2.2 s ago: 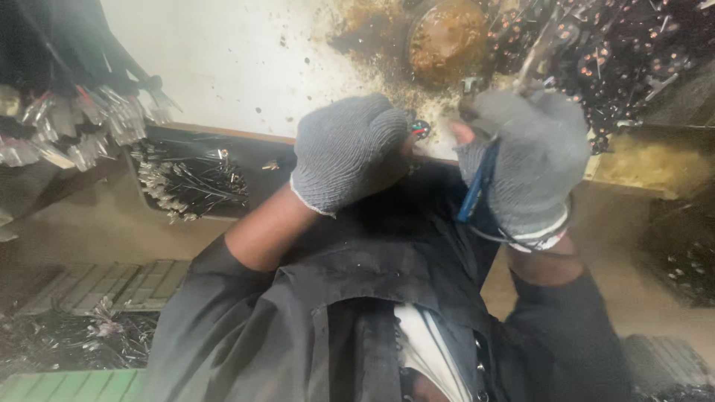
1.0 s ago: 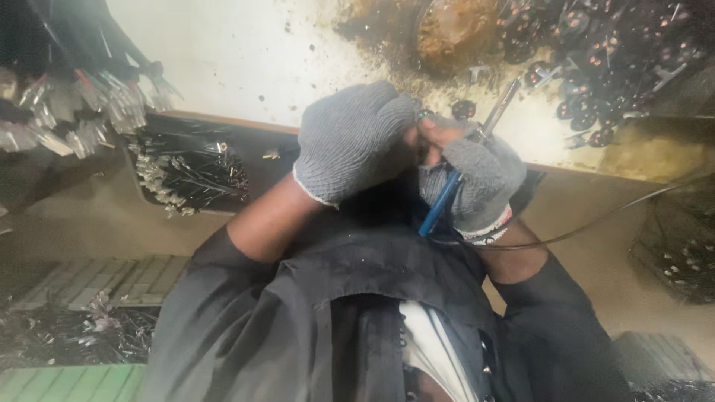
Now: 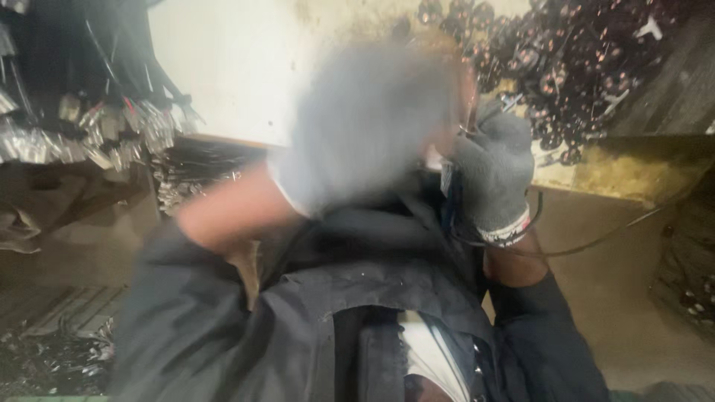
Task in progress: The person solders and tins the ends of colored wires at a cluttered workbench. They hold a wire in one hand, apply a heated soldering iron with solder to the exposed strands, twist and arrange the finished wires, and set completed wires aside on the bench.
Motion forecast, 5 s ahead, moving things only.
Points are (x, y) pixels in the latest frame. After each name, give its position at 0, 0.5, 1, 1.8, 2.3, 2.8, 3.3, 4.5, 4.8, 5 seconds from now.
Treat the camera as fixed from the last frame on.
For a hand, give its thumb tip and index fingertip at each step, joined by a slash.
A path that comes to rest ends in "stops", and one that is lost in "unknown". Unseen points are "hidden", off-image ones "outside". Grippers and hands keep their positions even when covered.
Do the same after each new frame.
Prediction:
blue-handled soldering iron: (460, 156) (472, 161) (492, 179) (494, 171) (495, 172) (496, 178) (502, 167) (488, 161) (485, 160) (486, 152)
black cable with colored wire ends: hidden hidden (400, 167) (415, 182) (410, 172) (391, 175) (396, 171) (362, 102) (370, 109) (370, 107)
left hand: (426, 146)/(445, 127) (53, 50)/(56, 67) (348, 169)/(345, 165) (400, 184)/(399, 174) (406, 167)/(402, 159) (404, 179)/(406, 169) (405, 167)/(403, 161) (384, 112)/(367, 109) (398, 115)/(385, 113) (398, 110)/(385, 101)
right hand: (446, 127)/(448, 133) (447, 150)/(453, 136) (432, 168)/(447, 144) (423, 171)/(435, 165) (420, 173)/(435, 166) (424, 182)/(434, 177) (423, 171)/(436, 167) (443, 136)/(452, 139) (437, 146)/(444, 135) (429, 144)/(442, 127)

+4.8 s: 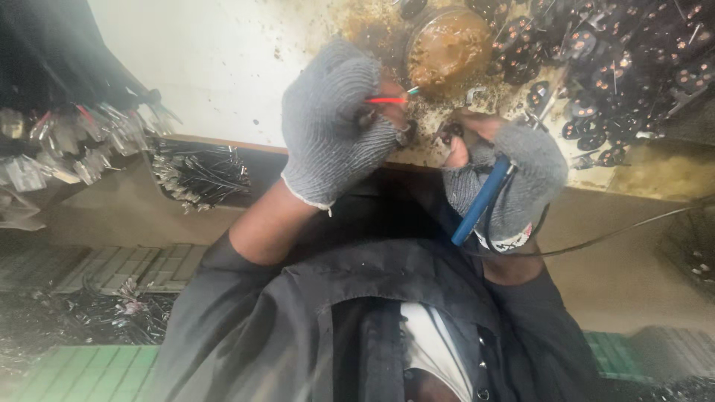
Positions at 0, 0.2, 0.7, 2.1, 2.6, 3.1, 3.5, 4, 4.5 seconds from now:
blue-handled soldering iron: (508, 160) (510, 154) (531, 186) (465, 200) (461, 205) (484, 212) (514, 153) (529, 160) (522, 159)
black cable with colored wire ends: (374, 100) (375, 98) (409, 149) (423, 152) (424, 154) (426, 149) (427, 151) (427, 155) (413, 168)
small round black connector: (451, 133) (452, 132) (430, 138) (430, 138) (430, 138) (430, 138) (431, 135) (438, 146) (418, 123)
left hand: (408, 107)/(392, 106) (408, 101)/(392, 91) (416, 156)/(406, 145) (418, 158)/(416, 142) (419, 163)/(414, 144) (417, 151)/(416, 139) (417, 155)/(412, 141) (430, 174)/(421, 143) (419, 185)/(414, 172)
right hand: (452, 140)/(462, 127) (443, 141)/(460, 120) (443, 190)/(468, 140) (444, 202)/(456, 187) (448, 194)/(449, 203) (459, 193)/(472, 194) (460, 151)/(453, 136) (444, 152)/(456, 148) (436, 161)/(447, 157)

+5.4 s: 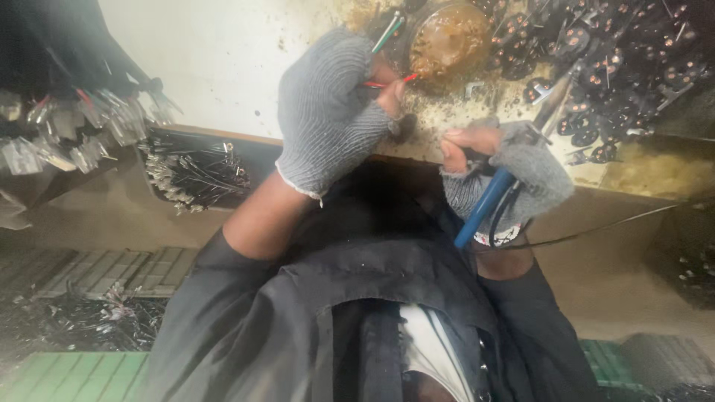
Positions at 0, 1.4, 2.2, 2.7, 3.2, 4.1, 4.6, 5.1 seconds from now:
blue-handled soldering iron: (511, 168) (468, 155) (470, 153) (459, 202) (448, 200) (446, 200) (455, 203) (484, 175)
black cable with colored wire ends: (371, 80) (395, 137) (409, 130) stops
small round black connector: (401, 16) (414, 134) (414, 124) stops
left hand: (403, 86)/(382, 84) (404, 144)/(393, 144) (415, 137)/(391, 132) (404, 138)/(393, 128) (410, 138)/(396, 130) (409, 135)/(395, 127) (406, 130)/(394, 127) (413, 126)/(398, 122)
right hand: (444, 134)/(454, 137) (414, 142)/(432, 121) (420, 135)/(435, 127) (430, 196)/(444, 180) (428, 201)/(439, 192) (429, 188)/(439, 178) (434, 181)/(448, 173) (443, 175)/(439, 159)

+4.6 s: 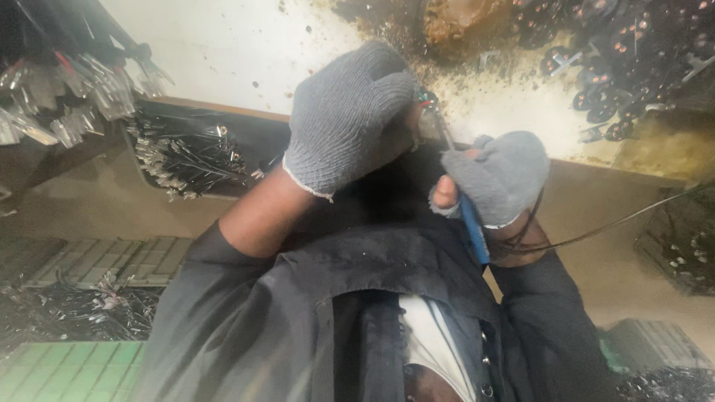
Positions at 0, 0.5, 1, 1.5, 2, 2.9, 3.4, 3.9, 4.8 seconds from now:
blue-handled soldering iron: (461, 184) (493, 153) (644, 95) (572, 119) (503, 131) (499, 150) (508, 138) (491, 87) (479, 133)
black cable with colored wire ends: (420, 105) (418, 103) (421, 100) (418, 102) (420, 100) (419, 99) (373, 127) hidden hidden
small round black connector: (428, 99) (429, 98) (431, 93) (427, 94) (428, 95) (435, 99) (444, 109) hidden hidden
small round black connector: hidden hidden (565, 54) (516, 93) (473, 93) (459, 88) (458, 87) hidden hidden
left hand: (413, 106)/(401, 102) (420, 102)/(404, 98) (425, 95)/(408, 98) (420, 97)/(405, 97) (420, 97)/(401, 102) (419, 107)/(397, 105) (338, 146)/(338, 128) (485, 160)/(545, 178) outside
right hand: (440, 161)/(455, 153) (451, 154)/(447, 137) (568, 65)/(614, 66) (513, 89)/(524, 93) (458, 109)/(456, 110) (450, 108)/(448, 113) (430, 126)/(458, 93) (450, 113)/(454, 98) (453, 109)/(459, 118)

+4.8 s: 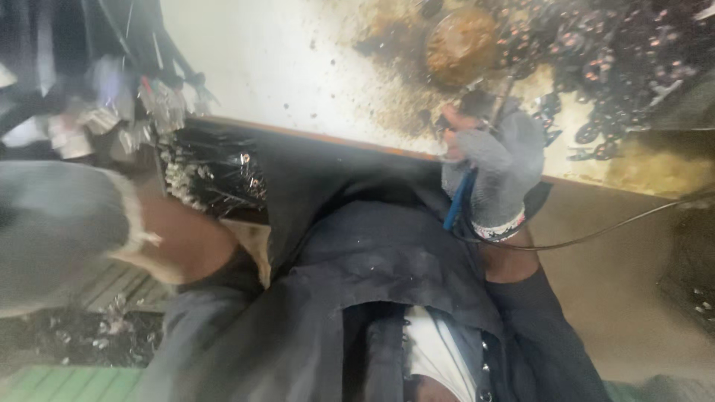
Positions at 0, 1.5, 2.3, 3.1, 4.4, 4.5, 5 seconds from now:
blue-handled soldering iron: (478, 151) (519, 168) (522, 159) (493, 149) (477, 199) (477, 202) (470, 204)
black cable with colored wire ends: hidden (416, 151) (421, 148) (399, 92) (417, 152) (418, 154) (424, 156)
left hand: (88, 140)/(71, 132) (411, 152)/(419, 120) (433, 158)/(428, 147) (423, 90)/(407, 87) (409, 154)/(406, 142) (410, 159)/(404, 144) (414, 160)/(410, 143)
right hand: (455, 131)/(460, 138) (445, 156)/(462, 151) (441, 157)/(454, 151) (467, 130)/(460, 117) (446, 199)/(462, 180) (449, 196)/(463, 180) (444, 197)/(456, 181)

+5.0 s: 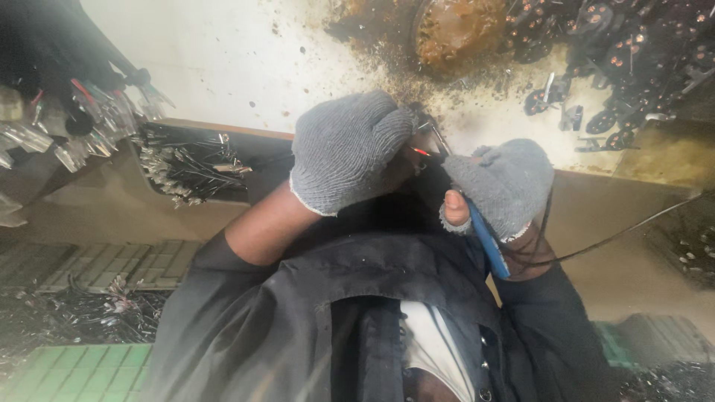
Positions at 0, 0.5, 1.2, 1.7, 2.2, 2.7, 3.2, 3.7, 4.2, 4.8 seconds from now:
blue-handled soldering iron: (467, 195) (460, 195) (457, 193) (483, 185) (465, 183) (461, 185) (521, 163) (523, 153) (517, 164) (516, 170)
black cable with colored wire ends: (416, 147) (418, 145) (417, 140) (415, 134) (417, 135) (416, 133) (411, 125) (416, 147) (415, 139) (404, 147)
small round black connector: (421, 121) (421, 121) (421, 121) (422, 126) (422, 120) (422, 121) (422, 129) (442, 125) (442, 106) (428, 110)
left hand: (405, 151)/(400, 135) (407, 149)/(399, 133) (408, 142)/(406, 125) (406, 128)/(402, 125) (408, 133)/(405, 121) (405, 127)/(405, 119) (411, 118)/(412, 115) (405, 154)/(409, 139) (417, 156)/(421, 139) (420, 159)/(412, 146)
right hand: (438, 189)/(451, 169) (436, 194)/(446, 172) (436, 192)/(441, 173) (452, 175)/(465, 170) (441, 170)/(446, 161) (443, 163)/(446, 167) (470, 184)/(478, 150) (441, 158)/(453, 143) (434, 153)/(447, 148) (434, 158)/(442, 157)

